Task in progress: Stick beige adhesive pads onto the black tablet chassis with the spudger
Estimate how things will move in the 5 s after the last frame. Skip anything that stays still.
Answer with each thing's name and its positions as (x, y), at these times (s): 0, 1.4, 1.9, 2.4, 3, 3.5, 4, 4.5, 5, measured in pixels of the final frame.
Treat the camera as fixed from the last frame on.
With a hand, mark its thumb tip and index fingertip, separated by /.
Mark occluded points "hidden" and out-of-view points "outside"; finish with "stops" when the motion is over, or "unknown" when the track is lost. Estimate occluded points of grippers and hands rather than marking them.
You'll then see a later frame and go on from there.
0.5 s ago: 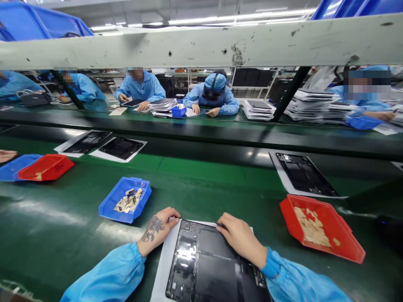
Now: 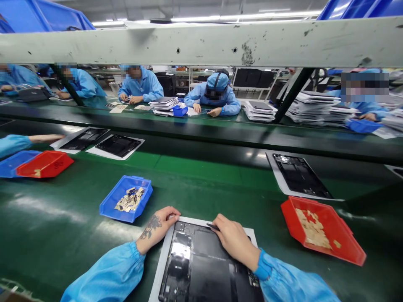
black tablet chassis on white sheet: (211, 267) (223, 257) stops
black spudger: (215, 227) hidden hidden (268, 225) (270, 226) (279, 255) (350, 258) (382, 262) (381, 263)
small adhesive flex piece with beige backing: hidden hidden hidden hidden (129, 181) (258, 245) (315, 240) (349, 245) (346, 244)
left hand: (178, 215)/(180, 217) (127, 194)/(131, 195) (128, 199)/(129, 197) unknown

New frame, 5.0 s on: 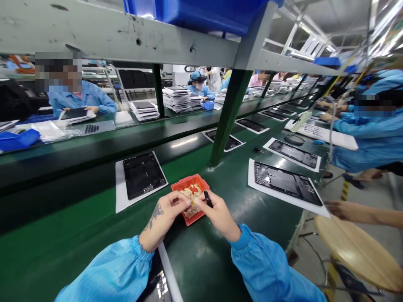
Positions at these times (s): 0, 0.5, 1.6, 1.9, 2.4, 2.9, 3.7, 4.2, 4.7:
black spudger: (208, 200) hidden (207, 204) (207, 202) (206, 197) (87, 291) outside (91, 284) (86, 269)
small adhesive flex piece with beige backing: (193, 201) (193, 192) (193, 200) (190, 199) (138, 230) outside outside outside outside
left hand: (191, 200)/(188, 203) (188, 194)/(192, 195) (191, 200)/(192, 204) (187, 201)/(186, 206) (133, 229)/(137, 211) outside outside outside/(38, 273) outside

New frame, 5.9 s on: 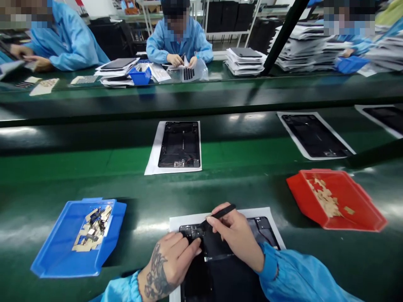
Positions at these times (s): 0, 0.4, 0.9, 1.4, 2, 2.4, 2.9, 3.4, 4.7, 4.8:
black spudger: (219, 215) (217, 216) (216, 217) (216, 216) (216, 219) (224, 228) (223, 216) (223, 216) (214, 242) (215, 239)
left hand: (195, 248)/(201, 239) (195, 248)/(200, 241) (194, 247)/(199, 241) (193, 246)/(198, 234) (193, 242)/(195, 228) (193, 242)/(194, 228) (197, 247)/(194, 227) (196, 247)/(194, 228) (196, 250)/(199, 233) (196, 250)/(199, 233)
right hand: (209, 218)/(212, 216) (207, 219)/(210, 219) (207, 219)/(209, 220) (206, 218)/(209, 220) (206, 221)/(209, 222) (210, 227)/(214, 227) (212, 216)/(216, 218) (211, 215)/(215, 217) (204, 240)/(201, 241) (204, 238)/(201, 240)

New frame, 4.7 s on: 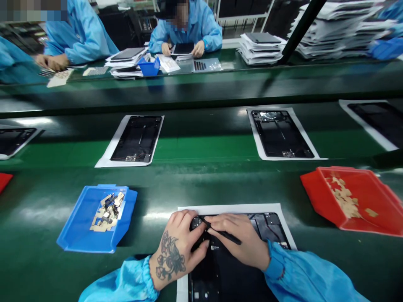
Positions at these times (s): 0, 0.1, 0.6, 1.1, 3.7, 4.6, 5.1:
black tablet chassis on white sheet: (281, 134) (281, 134) (281, 134) (281, 134) (247, 127) (245, 239) (250, 247)
black spudger: (224, 234) (224, 231) (223, 223) (230, 215) hidden hidden outside
left hand: (204, 240)/(208, 225) (204, 240)/(208, 224) (205, 241)/(210, 224) (205, 235)/(209, 222) (107, 216)/(114, 219) unknown
right hand: (213, 231)/(210, 231) (213, 230)/(210, 231) (213, 223)/(213, 223) (222, 214)/(220, 211) (221, 138)/(227, 136) (319, 297)/(291, 285) (331, 295)/(304, 274)

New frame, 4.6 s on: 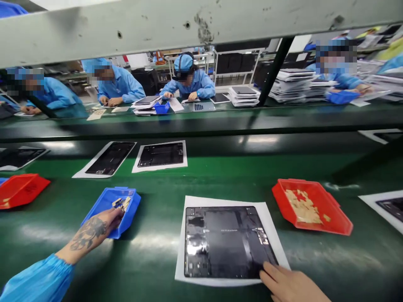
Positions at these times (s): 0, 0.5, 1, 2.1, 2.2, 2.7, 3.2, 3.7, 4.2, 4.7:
black tablet chassis on white sheet: (227, 242) (229, 247) (231, 254) stops
black spudger: hidden (290, 285) (278, 264) (358, 244) (353, 240) (344, 235) (347, 235) (356, 237) (353, 238) (347, 237)
small adhesive flex piece with beige backing: hidden hidden (117, 201) (310, 216) (311, 216) (311, 218) (314, 220) (317, 221) (318, 221) (312, 219)
right hand: (280, 285)/(260, 277) (287, 278)/(266, 261) (271, 258)/(258, 246) (323, 225)/(315, 227) (323, 220)/(317, 222) (313, 220)/(311, 225) (317, 220)/(316, 226) (324, 223)/(328, 234) (320, 222)/(321, 231) (315, 222)/(318, 229)

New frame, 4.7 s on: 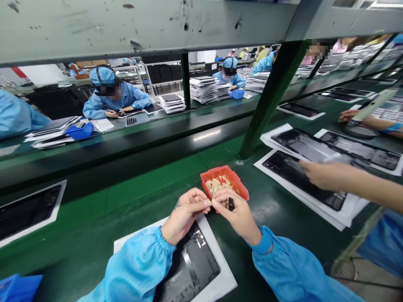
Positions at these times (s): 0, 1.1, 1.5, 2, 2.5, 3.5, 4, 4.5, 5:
black spudger: (231, 205) (231, 202) (245, 198) (241, 198) (237, 198) (228, 205) (231, 196) (195, 216) (120, 290)
small adhesive flex piece with beige backing: (211, 201) (210, 201) (206, 188) (219, 185) (216, 195) (211, 202) (190, 205) (117, 245) (89, 278)
left hand: (212, 202)/(207, 199) (211, 203)/(210, 205) (203, 188)/(204, 191) (215, 183)/(221, 184) (214, 193)/(214, 196) (208, 201)/(210, 204) (188, 203)/(187, 192) (113, 245)/(124, 233) (89, 275)/(109, 258)
right hand: (213, 203)/(217, 207) (213, 201)/(217, 207) (231, 189)/(233, 194) (227, 188)/(226, 192) (222, 191)/(222, 198) (215, 201)/(214, 207) (223, 190)/(222, 192) (198, 191)/(182, 212) (110, 294)/(87, 291)

